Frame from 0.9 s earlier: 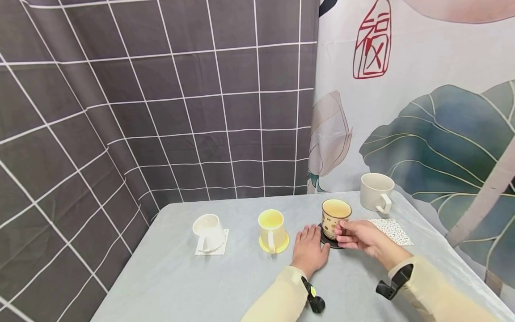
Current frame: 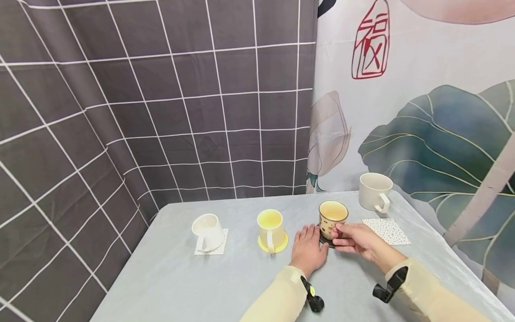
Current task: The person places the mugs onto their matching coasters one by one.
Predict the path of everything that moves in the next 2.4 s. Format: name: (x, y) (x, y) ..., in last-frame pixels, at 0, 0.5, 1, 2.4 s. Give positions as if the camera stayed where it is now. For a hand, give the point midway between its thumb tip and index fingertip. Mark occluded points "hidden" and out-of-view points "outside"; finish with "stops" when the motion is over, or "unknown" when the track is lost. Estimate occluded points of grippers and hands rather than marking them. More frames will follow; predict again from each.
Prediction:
left hand: (327, 235) (327, 238) (337, 258) (385, 261)
right hand: (337, 230) (349, 229) (374, 219) (392, 200)

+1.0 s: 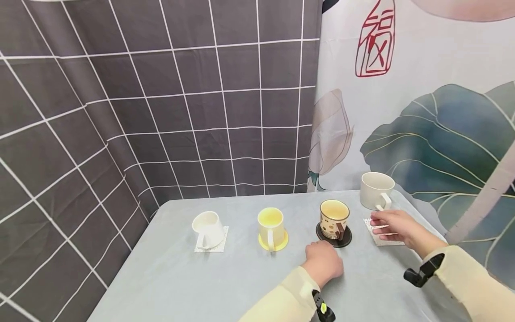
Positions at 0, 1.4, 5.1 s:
left hand: (337, 257) (386, 261) unknown
right hand: (375, 219) (394, 200) unknown

